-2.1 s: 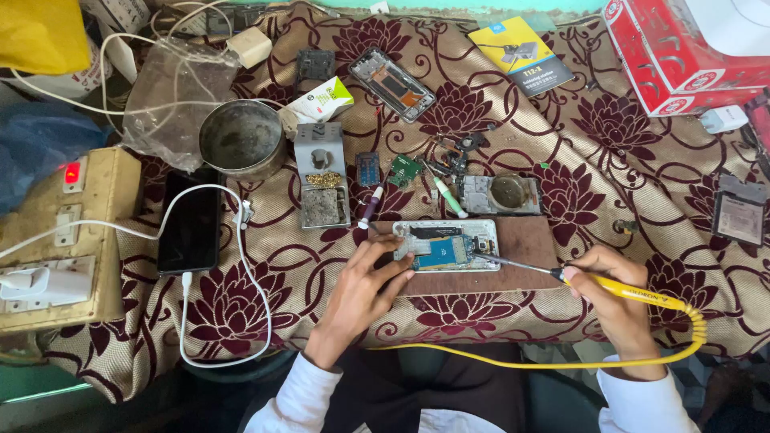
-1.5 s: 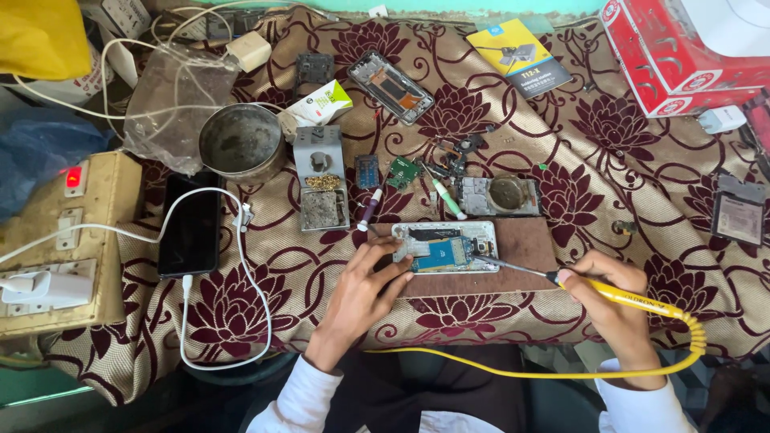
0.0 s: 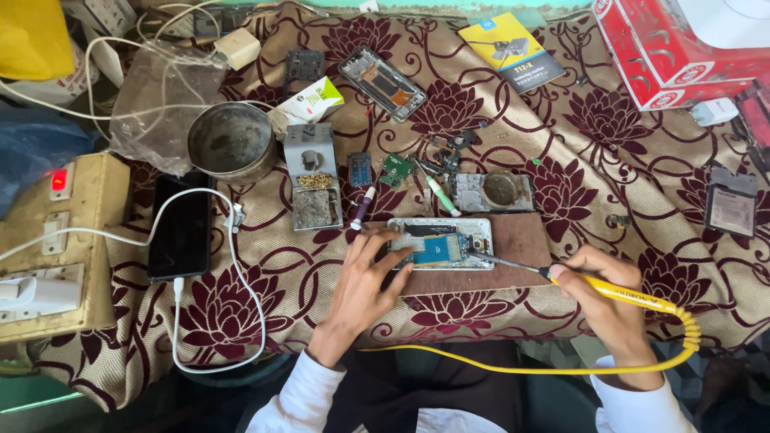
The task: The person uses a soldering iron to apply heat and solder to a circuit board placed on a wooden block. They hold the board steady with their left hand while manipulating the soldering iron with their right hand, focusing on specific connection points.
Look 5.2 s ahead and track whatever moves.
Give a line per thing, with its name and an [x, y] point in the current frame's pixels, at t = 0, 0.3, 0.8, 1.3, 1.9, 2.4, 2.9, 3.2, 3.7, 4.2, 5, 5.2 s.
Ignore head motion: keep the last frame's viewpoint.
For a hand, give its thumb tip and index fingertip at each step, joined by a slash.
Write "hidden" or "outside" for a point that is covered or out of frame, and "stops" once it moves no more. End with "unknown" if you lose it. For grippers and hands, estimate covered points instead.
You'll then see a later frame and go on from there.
yellow soldering iron: [582, 280] [579, 281] [566, 291] [566, 291] [565, 295] [562, 297] [561, 296] [553, 303] [562, 298] [547, 305] [562, 294] [559, 295]
right hand: [556, 271]/[563, 283] [556, 269]/[562, 286] [537, 285]/[547, 288] [542, 279]/[554, 289] [538, 284]/[549, 288] [537, 288]/[547, 293] [533, 287]/[542, 289] [527, 294]/[538, 296] [540, 286]/[546, 296] [522, 295]/[535, 297] [537, 285]/[544, 296] [534, 287]/[542, 289]

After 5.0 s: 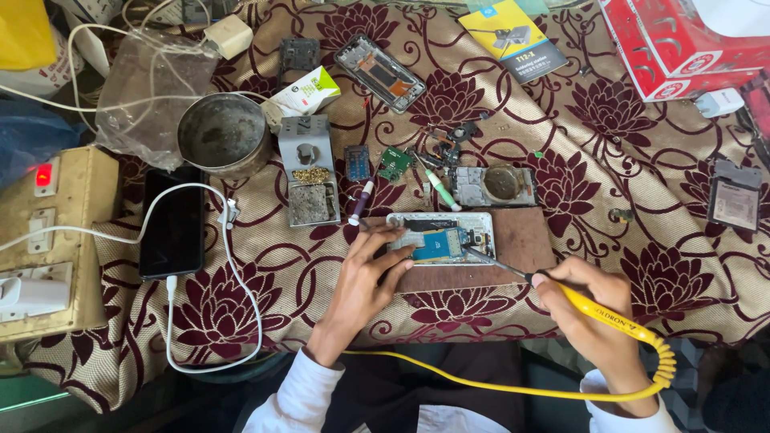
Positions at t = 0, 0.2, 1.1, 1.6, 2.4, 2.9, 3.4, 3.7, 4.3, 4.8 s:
yellow soldering iron: [565, 292] [563, 293] [567, 289] [566, 290] [559, 281] [566, 277] [561, 277] [554, 272] [564, 279] [557, 280]
right hand: [540, 283]/[547, 294] [537, 285]/[546, 287] [538, 286]/[543, 277] [544, 297]/[550, 272] [545, 281]/[547, 267] [551, 273]/[545, 272] [547, 285]/[545, 264] [544, 270]/[537, 268] [551, 276]/[546, 270] [543, 286]/[541, 266]

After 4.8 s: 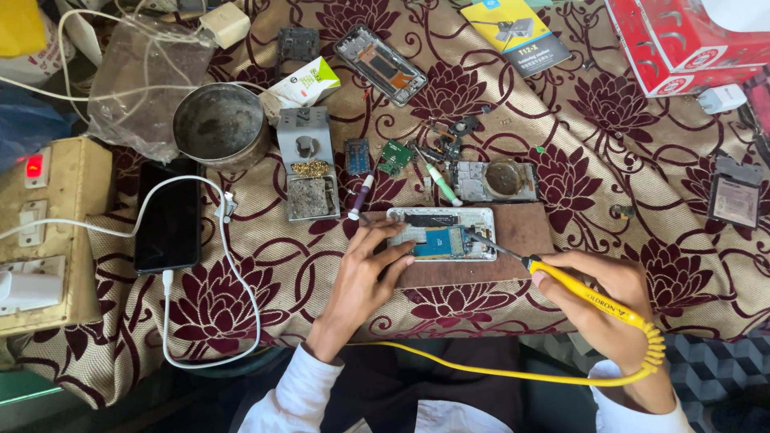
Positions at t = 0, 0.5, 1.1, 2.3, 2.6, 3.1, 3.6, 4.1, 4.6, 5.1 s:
yellow soldering iron: [557, 275] [556, 267] [559, 265] [572, 213] [570, 213] [580, 254] [572, 258] stops
right hand: [543, 282]/[542, 262] [543, 266]/[541, 263] [542, 268]/[542, 255] [558, 205]/[558, 203] [556, 203]/[554, 203] [568, 253]/[560, 245] [558, 256]/[554, 260] [552, 264]/[549, 256] [555, 255]/[553, 264] [561, 252]/[552, 263]

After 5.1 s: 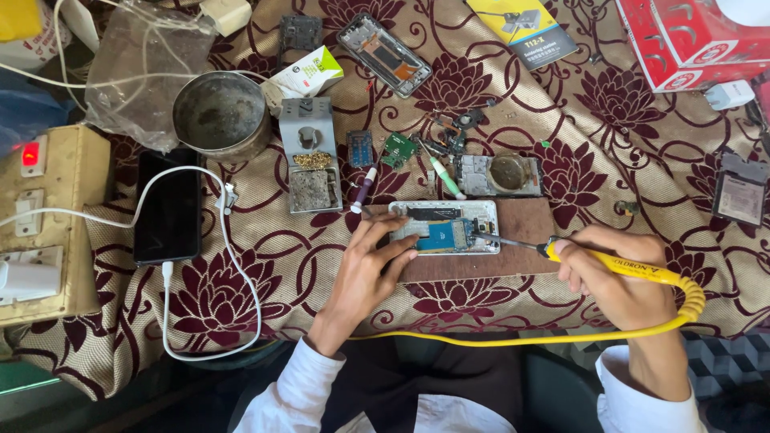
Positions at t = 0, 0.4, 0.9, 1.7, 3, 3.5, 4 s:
yellow soldering iron: [577, 255] [578, 259] [576, 257] [575, 259] [568, 273] [572, 267] [565, 278]
right hand: [568, 248]/[559, 259] [561, 260]/[556, 257] [559, 253]/[560, 264] [560, 260]/[556, 253] [550, 272]/[556, 275] [558, 270]/[553, 260] [551, 277]/[552, 275]

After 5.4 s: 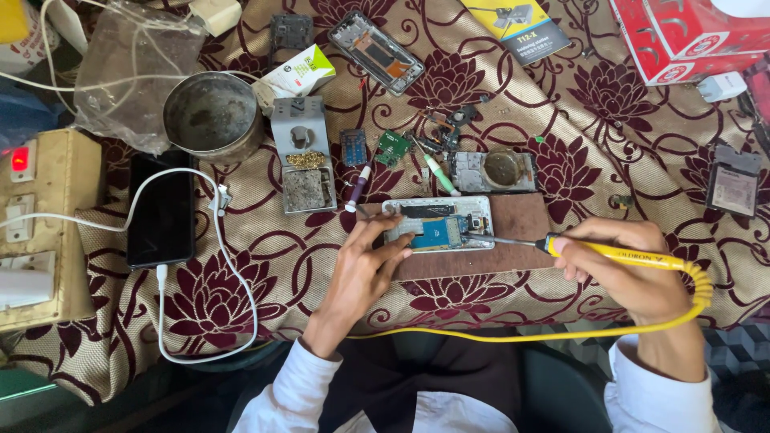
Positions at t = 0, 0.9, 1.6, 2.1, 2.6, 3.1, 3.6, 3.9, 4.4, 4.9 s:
yellow soldering iron: [580, 249] [543, 249] [570, 257] [560, 267] [559, 266] [554, 277] [559, 270] [562, 266] [565, 252] [591, 218]
right hand: [564, 249]/[557, 255] [522, 252]/[518, 239] [549, 252]/[547, 251] [542, 273]/[539, 250] [538, 269]/[539, 254] [534, 280]/[535, 265] [543, 270]/[541, 265] [547, 263]/[551, 270] [549, 265]/[553, 234] [577, 221]/[590, 201]

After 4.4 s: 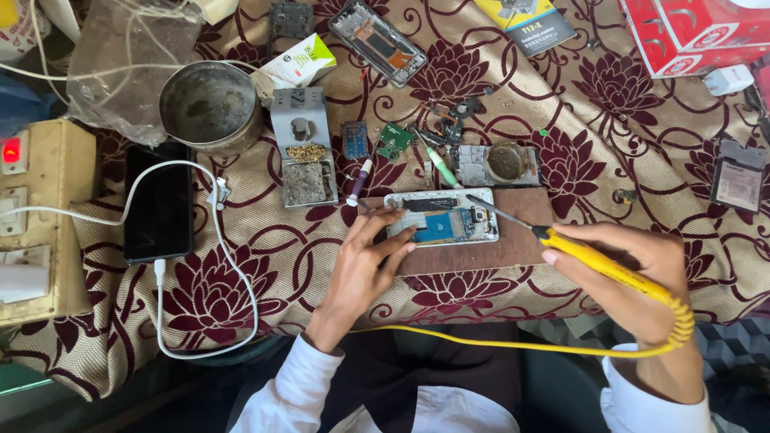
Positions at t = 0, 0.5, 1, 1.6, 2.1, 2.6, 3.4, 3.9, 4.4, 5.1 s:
yellow soldering iron: [570, 247] [597, 213] [573, 208] [572, 207] [569, 190] [578, 151] [594, 235] [578, 260] stops
right hand: [553, 260]/[558, 229] [583, 216]/[595, 195] [561, 216]/[564, 193] [560, 208]/[560, 193] [558, 188]/[555, 179] [570, 143]/[564, 152] [597, 231]/[587, 227] [574, 256]/[567, 254] [577, 253]/[567, 259] [566, 259]/[559, 250]

